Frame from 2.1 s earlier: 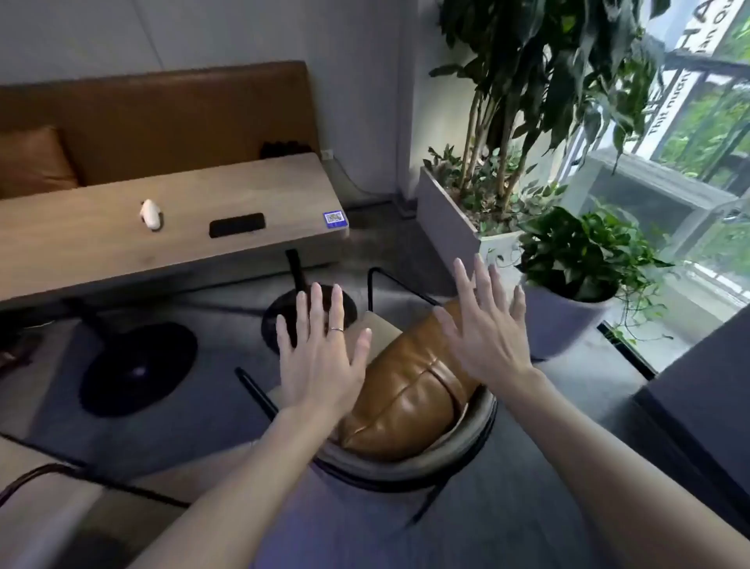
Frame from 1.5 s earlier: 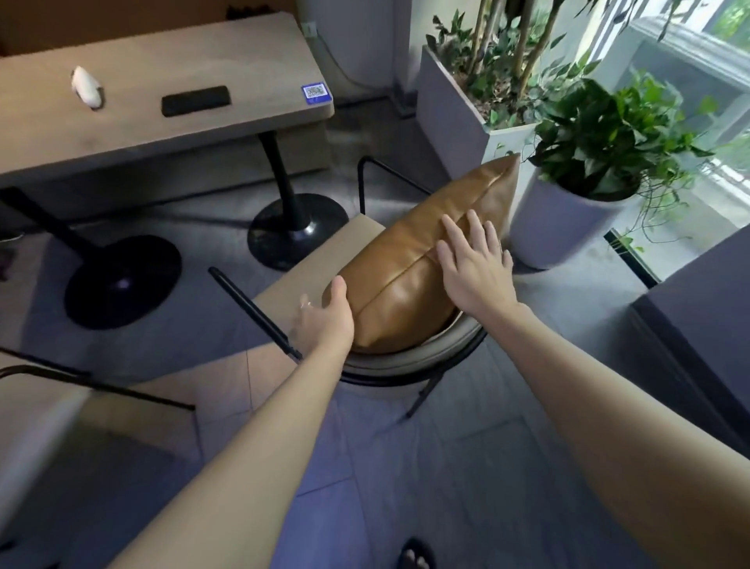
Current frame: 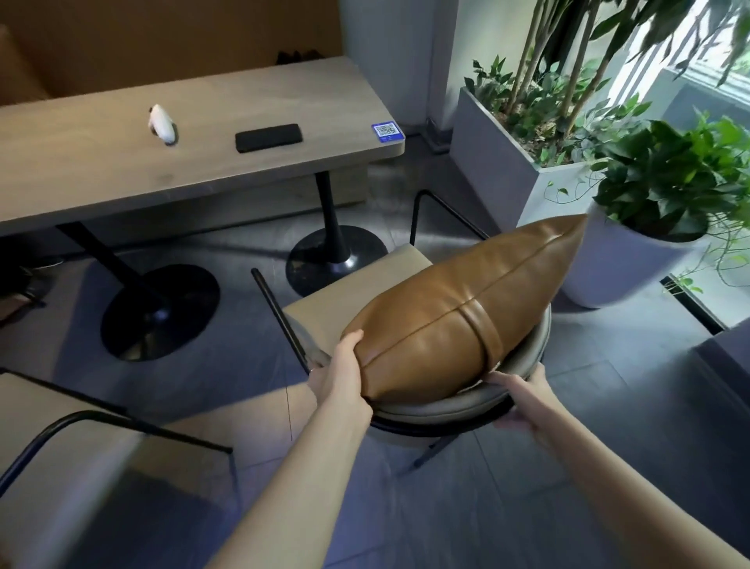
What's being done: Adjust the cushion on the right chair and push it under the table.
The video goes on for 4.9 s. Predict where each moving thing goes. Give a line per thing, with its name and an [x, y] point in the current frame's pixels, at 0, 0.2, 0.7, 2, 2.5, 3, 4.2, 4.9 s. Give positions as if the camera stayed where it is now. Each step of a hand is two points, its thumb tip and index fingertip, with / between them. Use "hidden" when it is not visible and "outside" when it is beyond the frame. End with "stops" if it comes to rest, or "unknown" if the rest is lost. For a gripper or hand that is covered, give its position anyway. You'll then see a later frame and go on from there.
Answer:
grey armchair with black metal frame: [402, 350] [403, 344] [365, 331] [324, 303] [333, 308] [333, 306] [329, 308] [344, 306]
brown leather cushion: [457, 317] [464, 308] [395, 291] [314, 251] [307, 252] [307, 252] [306, 250] [334, 245]
left hand: [368, 325]/[341, 353] [371, 323]/[346, 343] [298, 284]/[283, 303] [351, 254]/[332, 192] [406, 257]/[378, 192] [407, 249]/[378, 191] [406, 248]/[379, 191] [379, 264]/[370, 211]
right hand: [478, 375]/[512, 363] [486, 371]/[509, 358] [407, 345]/[454, 337] [384, 280]/[425, 285] [395, 277]/[434, 262] [399, 274]/[433, 259] [396, 273]/[433, 258] [392, 296]/[405, 289]

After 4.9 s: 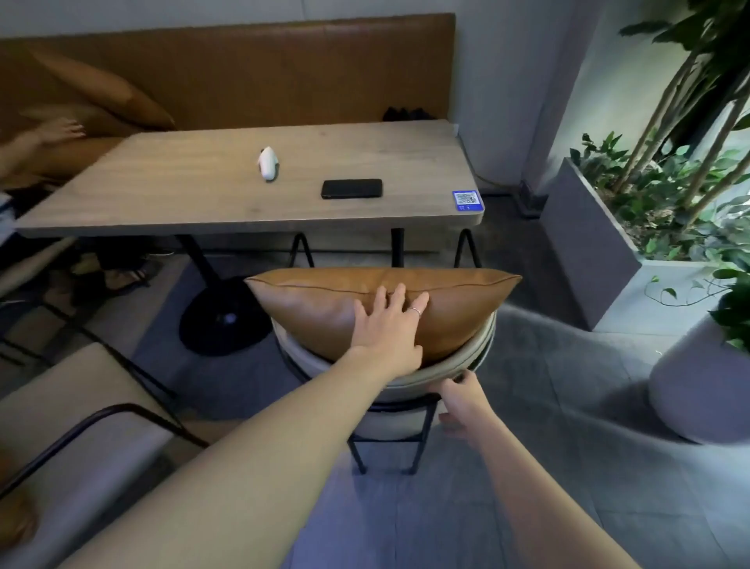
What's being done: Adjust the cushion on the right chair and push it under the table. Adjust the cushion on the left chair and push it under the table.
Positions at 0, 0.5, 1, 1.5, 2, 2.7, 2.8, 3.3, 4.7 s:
grey armchair with black metal frame: [76, 446] [76, 446] [76, 446] [76, 446] [76, 464] [111, 464] [113, 455] [140, 415] [176, 390]
orange leather cushion: [14, 510] [14, 510] [14, 510] [14, 510] outside outside outside outside [18, 358]

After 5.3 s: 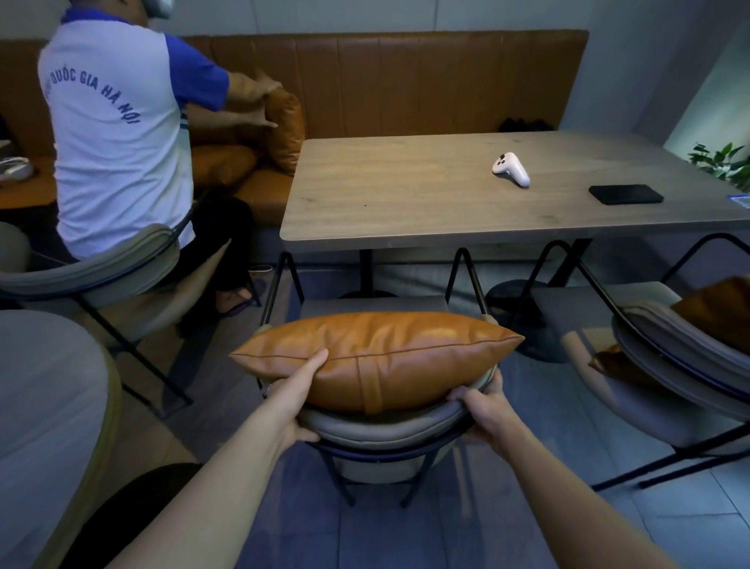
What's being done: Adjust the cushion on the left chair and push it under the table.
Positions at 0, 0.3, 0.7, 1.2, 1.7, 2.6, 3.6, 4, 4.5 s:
left hand: [331, 345]/[295, 369] [324, 347]/[284, 368] [329, 334]/[300, 357] [326, 344]/[300, 363] [325, 341]/[290, 364] [315, 341]/[287, 367] [310, 348]/[285, 365] [309, 354]/[291, 360] [310, 360]/[292, 370]
right hand: [449, 398]/[483, 371] [423, 406]/[474, 392] [432, 388]/[475, 374] [433, 392]/[468, 372] [370, 425]/[392, 424] [359, 423]/[385, 418] [394, 411]/[404, 396] [411, 398]/[448, 394] [410, 408]/[437, 403]

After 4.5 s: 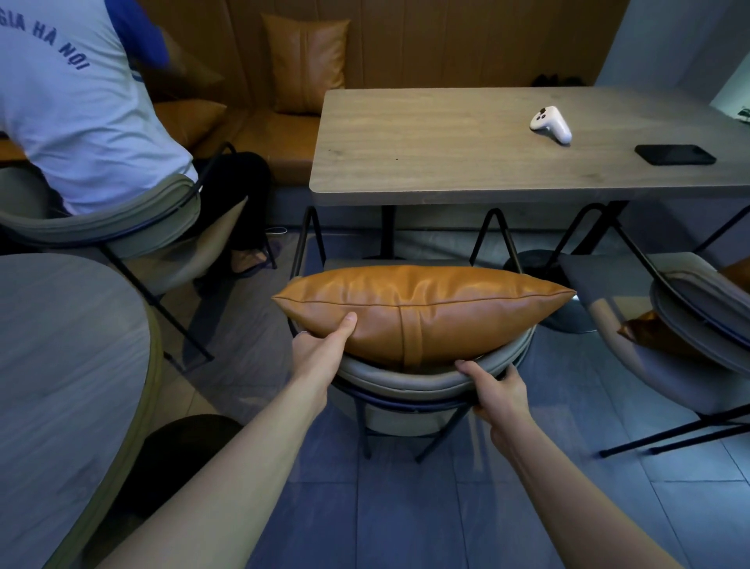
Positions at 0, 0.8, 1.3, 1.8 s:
grey armchair with black metal frame: [410, 355] [403, 367] [415, 371] [492, 418]
orange leather cushion: [420, 312] [419, 314] [423, 313] [482, 324]
left hand: [354, 310]/[330, 321] [358, 334]/[319, 328] [353, 340]/[346, 356] [472, 35]/[434, 31]
right hand: [454, 361]/[475, 359] [425, 393]/[443, 379] [437, 354]/[453, 361] [596, 18]/[583, 77]

